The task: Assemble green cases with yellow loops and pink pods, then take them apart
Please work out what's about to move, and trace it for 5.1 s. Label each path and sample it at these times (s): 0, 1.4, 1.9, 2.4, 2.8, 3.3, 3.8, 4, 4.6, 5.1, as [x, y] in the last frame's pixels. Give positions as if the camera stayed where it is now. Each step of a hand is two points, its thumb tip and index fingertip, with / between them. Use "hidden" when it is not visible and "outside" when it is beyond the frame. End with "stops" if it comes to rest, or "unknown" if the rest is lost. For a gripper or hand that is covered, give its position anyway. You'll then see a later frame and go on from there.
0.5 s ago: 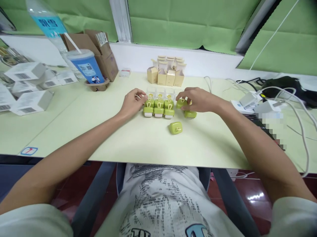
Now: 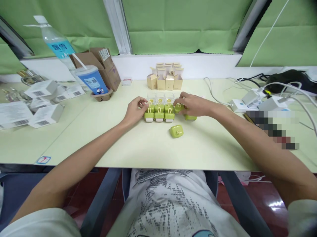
green case with yellow loop: [177, 131] [177, 131] [177, 131] [177, 131] [177, 131] [177, 131] [177, 131] [175, 135] [166, 108] [167, 117]
pink pod: [199, 101] [199, 101] [199, 101] [199, 101] [199, 101] [199, 101] [200, 101] [201, 97] hidden [181, 116]
left hand: [148, 105]/[147, 103] [148, 105]/[147, 104] [147, 105]/[148, 104] [148, 105]/[148, 104] [146, 102]/[147, 103] [141, 99]/[141, 98] [174, 136]/[190, 133] [174, 137]/[188, 134] [167, 117]/[165, 101] [174, 127]/[173, 110]
right hand: [180, 112]/[174, 107] [182, 108]/[181, 104] [184, 102]/[180, 106] [181, 101]/[177, 104] [182, 97]/[179, 98] [200, 97]/[192, 97] [197, 107]/[195, 102] [199, 97]/[198, 94] [184, 117]/[185, 104] [179, 124]/[177, 112]

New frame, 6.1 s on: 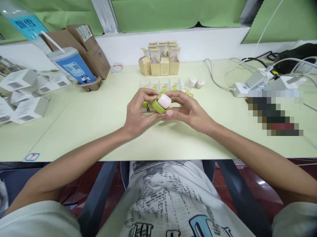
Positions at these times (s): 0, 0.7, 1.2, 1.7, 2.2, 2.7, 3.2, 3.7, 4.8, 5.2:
green case with yellow loop: [158, 106] [163, 114] [165, 116] [166, 115] [166, 110] [181, 92] [164, 108] [164, 109] [175, 104] [175, 103]
pink pod: [164, 101] [162, 111] [163, 113] [163, 113] [160, 108] [173, 91] [157, 109] hidden hidden hidden
left hand: [170, 115]/[156, 102] [169, 120]/[171, 106] [170, 123]/[172, 111] [171, 124]/[170, 113] [166, 117]/[165, 103] [165, 117]/[166, 106] [170, 123]/[168, 97] [171, 121]/[169, 103] [140, 95]/[138, 96] [142, 96]/[141, 96]
right hand: [167, 114]/[163, 97] [164, 121]/[170, 111] [165, 123]/[171, 115] [165, 123]/[169, 115] [164, 124]/[167, 102] [170, 106]/[182, 86] [168, 113]/[172, 112] [170, 110]/[170, 105] [176, 107]/[174, 101] [177, 106]/[173, 101]

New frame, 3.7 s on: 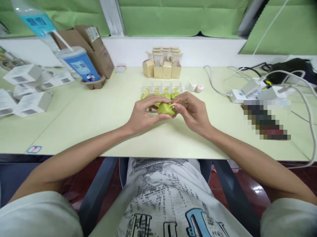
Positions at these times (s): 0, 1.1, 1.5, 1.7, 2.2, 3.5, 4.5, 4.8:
green case with yellow loop: [166, 109] [175, 106] stops
green case with yellow loop: hidden hidden hidden hidden hidden [184, 101] [189, 108] [189, 108]
green case with yellow loop: hidden hidden hidden hidden hidden [186, 107] [191, 118] [191, 118]
pink pod: [200, 88] [200, 88] [200, 88] [200, 88] [200, 88] hidden [198, 87] [203, 83]
left hand: [172, 121]/[171, 105] [142, 96]/[140, 97] [144, 97]/[143, 97] [144, 98]/[143, 97] [161, 109]/[157, 100] [157, 100]/[158, 97] [134, 81]/[136, 81] [133, 81]/[133, 83]
right hand: [171, 111]/[171, 106] [176, 109]/[174, 103] [176, 108]/[173, 103] [177, 106]/[172, 99] [177, 105]/[173, 105] [188, 94]/[185, 92] [199, 93]/[198, 82] [200, 85]/[201, 79]

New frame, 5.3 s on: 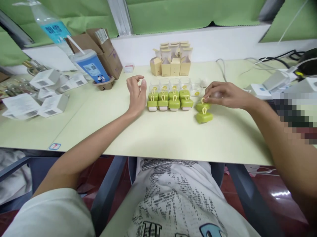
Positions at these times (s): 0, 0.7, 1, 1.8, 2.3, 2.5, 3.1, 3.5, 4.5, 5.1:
green case with yellow loop: [202, 107] [178, 108] [174, 105] [172, 105] [171, 106] [172, 106] [173, 108] [173, 110] [172, 107] [173, 111]
pink pod: [210, 84] [191, 102] [188, 97] [183, 106] [185, 108] [185, 108] [186, 109] [186, 110] [185, 107] [186, 110]
left hand: [142, 81]/[142, 78] [177, 123]/[183, 101] [178, 118]/[180, 91] [177, 112]/[183, 97] [179, 111]/[183, 100] [180, 111]/[182, 101] [181, 117]/[183, 103] [182, 118]/[182, 105] [176, 119]/[179, 102] [176, 121]/[176, 103]
right hand: [202, 101]/[203, 101] [189, 100]/[193, 95] [187, 106]/[191, 89] [179, 112]/[177, 101] [179, 114]/[179, 105] [179, 114]/[181, 106] [178, 114]/[183, 105] [178, 114]/[183, 108] [180, 113]/[177, 104] [177, 116]/[178, 110]

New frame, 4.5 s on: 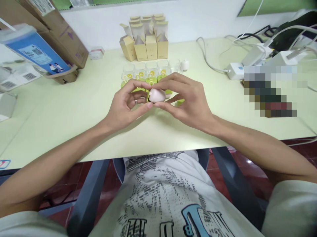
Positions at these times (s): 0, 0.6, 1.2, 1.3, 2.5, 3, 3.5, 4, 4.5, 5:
green case with yellow loop: [151, 97] [153, 101] [154, 106] [154, 107] [153, 100] [154, 103] [155, 101] [154, 100] [179, 71] [174, 79]
pink pod: [157, 95] [159, 99] [156, 103] [156, 104] [148, 96] [151, 100] [150, 98] [144, 100] hidden hidden
left hand: [153, 111]/[153, 90] [152, 114]/[151, 91] [151, 107]/[147, 97] [151, 108]/[147, 98] [154, 109]/[152, 88] [157, 110]/[157, 94] [157, 110]/[155, 93] [141, 89]/[139, 83] [104, 68]/[108, 65] [121, 84]/[119, 77]
right hand: [155, 103]/[150, 93] [153, 106]/[154, 100] [153, 111]/[149, 103] [156, 111]/[149, 104] [155, 103]/[154, 95] [158, 103]/[153, 96] [158, 102]/[152, 96] [149, 117]/[141, 90] [178, 76]/[176, 71] [175, 82]/[173, 81]

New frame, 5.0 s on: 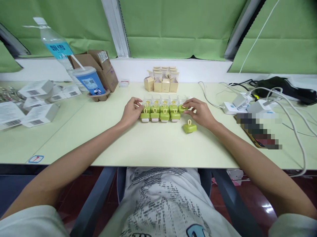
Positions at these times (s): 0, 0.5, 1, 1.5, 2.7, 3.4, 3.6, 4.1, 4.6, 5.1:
green case with yellow loop: [190, 128] [190, 128] [190, 128] hidden [162, 119] [163, 120] [169, 119] [169, 123] [171, 122] [172, 118]
pale pinkish-white pod: [190, 100] [190, 100] [190, 100] [192, 101] [168, 118] [168, 116] [168, 118] [168, 122] [168, 121] [168, 116]
left hand: [142, 107]/[141, 102] [142, 107]/[143, 103] [169, 130]/[174, 128] [194, 137]/[200, 139] [169, 128]/[167, 110] [174, 133]/[167, 110] [171, 128]/[169, 115] [174, 130]/[171, 120] [173, 129]/[172, 118] [170, 124]/[169, 113]
right hand: [183, 111]/[181, 110] [182, 112]/[181, 107] [191, 108]/[189, 96] [189, 102]/[192, 99] [170, 123]/[166, 113] [167, 126]/[162, 109] [169, 131]/[171, 115] [169, 130]/[173, 123] [170, 129]/[171, 121] [167, 127]/[168, 112]

